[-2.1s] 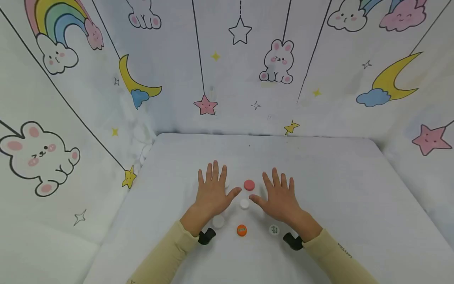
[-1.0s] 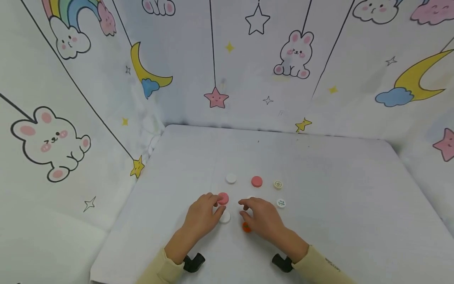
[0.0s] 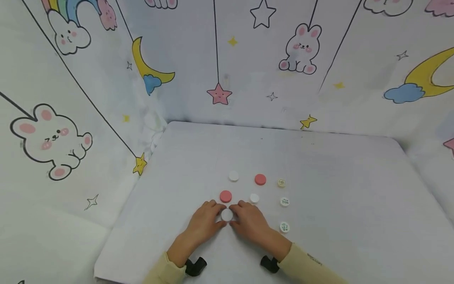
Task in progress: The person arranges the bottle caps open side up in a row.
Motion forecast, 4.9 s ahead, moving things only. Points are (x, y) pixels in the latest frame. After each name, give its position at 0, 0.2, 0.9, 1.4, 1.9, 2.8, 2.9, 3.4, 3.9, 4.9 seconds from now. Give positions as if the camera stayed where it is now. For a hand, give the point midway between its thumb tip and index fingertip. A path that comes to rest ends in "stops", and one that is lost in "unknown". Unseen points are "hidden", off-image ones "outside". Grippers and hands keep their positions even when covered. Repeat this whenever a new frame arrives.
left hand: (226, 218) (226, 218) (223, 213) (221, 208) (222, 216) (221, 221) (221, 221) (221, 218) (237, 219) (251, 225)
right hand: (232, 218) (231, 217) (228, 213) (226, 213) (226, 215) (226, 220) (226, 221) (228, 220) (245, 218) (256, 229)

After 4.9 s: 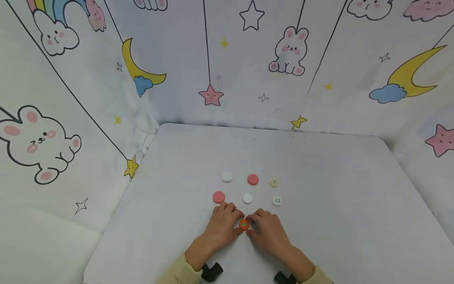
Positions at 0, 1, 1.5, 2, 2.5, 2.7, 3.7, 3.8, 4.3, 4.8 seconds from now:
orange bottle cap: (244, 225) (247, 218) (248, 215) (248, 213) (249, 217) (248, 220) (247, 224) (246, 224) hidden hidden
left hand: (244, 225) (247, 220) (249, 215) (246, 209) (247, 219) (247, 221) (246, 222) (247, 222) (261, 222) (271, 223)
right hand: (249, 228) (249, 222) (251, 215) (249, 215) (252, 220) (251, 222) (250, 225) (251, 224) (271, 225) (285, 228)

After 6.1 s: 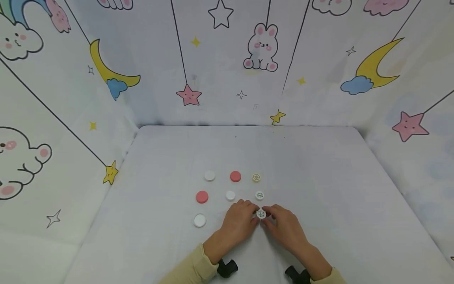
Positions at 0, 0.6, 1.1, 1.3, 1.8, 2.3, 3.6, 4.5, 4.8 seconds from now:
left hand: (259, 215) (260, 213) (261, 210) (260, 213) (259, 218) (258, 220) (256, 198) stops
right hand: (264, 217) (264, 215) (265, 214) (265, 213) (265, 219) (264, 221) (269, 204) (262, 198) (262, 198)

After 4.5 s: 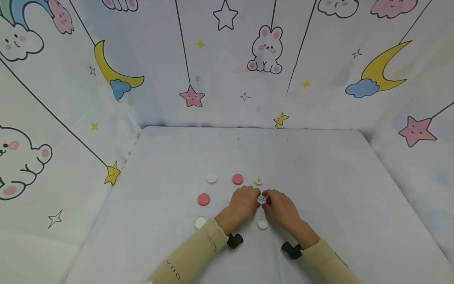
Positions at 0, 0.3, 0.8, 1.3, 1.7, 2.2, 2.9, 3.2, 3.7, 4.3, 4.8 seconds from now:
left hand: (259, 200) (259, 200) (261, 195) (264, 193) (264, 188) (264, 194) (259, 200) (260, 201) (257, 197) (257, 182) (256, 182)
right hand: (265, 201) (265, 202) (265, 195) (266, 194) (267, 195) (267, 195) (265, 201) (265, 202) (267, 199) (266, 185) (265, 183)

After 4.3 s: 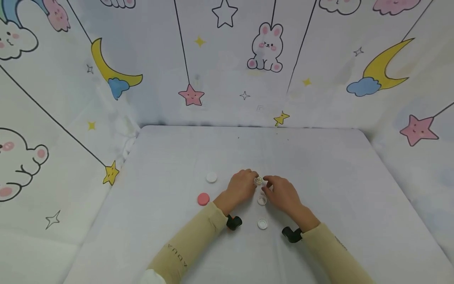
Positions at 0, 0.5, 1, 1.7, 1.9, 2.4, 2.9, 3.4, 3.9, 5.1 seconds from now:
left hand: (257, 182) (256, 182) (259, 180) (263, 176) (265, 176) (263, 177) (263, 180) (262, 182) (258, 180) (234, 199)
right hand: (266, 185) (265, 182) (264, 181) (267, 178) (267, 178) (267, 179) (266, 182) (265, 183) (265, 180) (238, 198)

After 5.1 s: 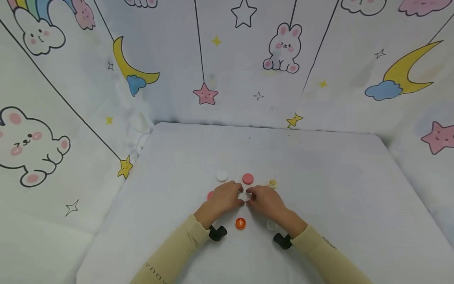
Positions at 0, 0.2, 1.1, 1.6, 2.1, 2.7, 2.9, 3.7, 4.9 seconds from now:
left hand: (244, 199) (243, 200) (247, 192) (246, 184) (245, 185) (246, 196) (245, 198) (243, 197) (247, 179)
right hand: (249, 198) (248, 199) (248, 194) (249, 191) (249, 192) (249, 197) (248, 199) (249, 197) (254, 179)

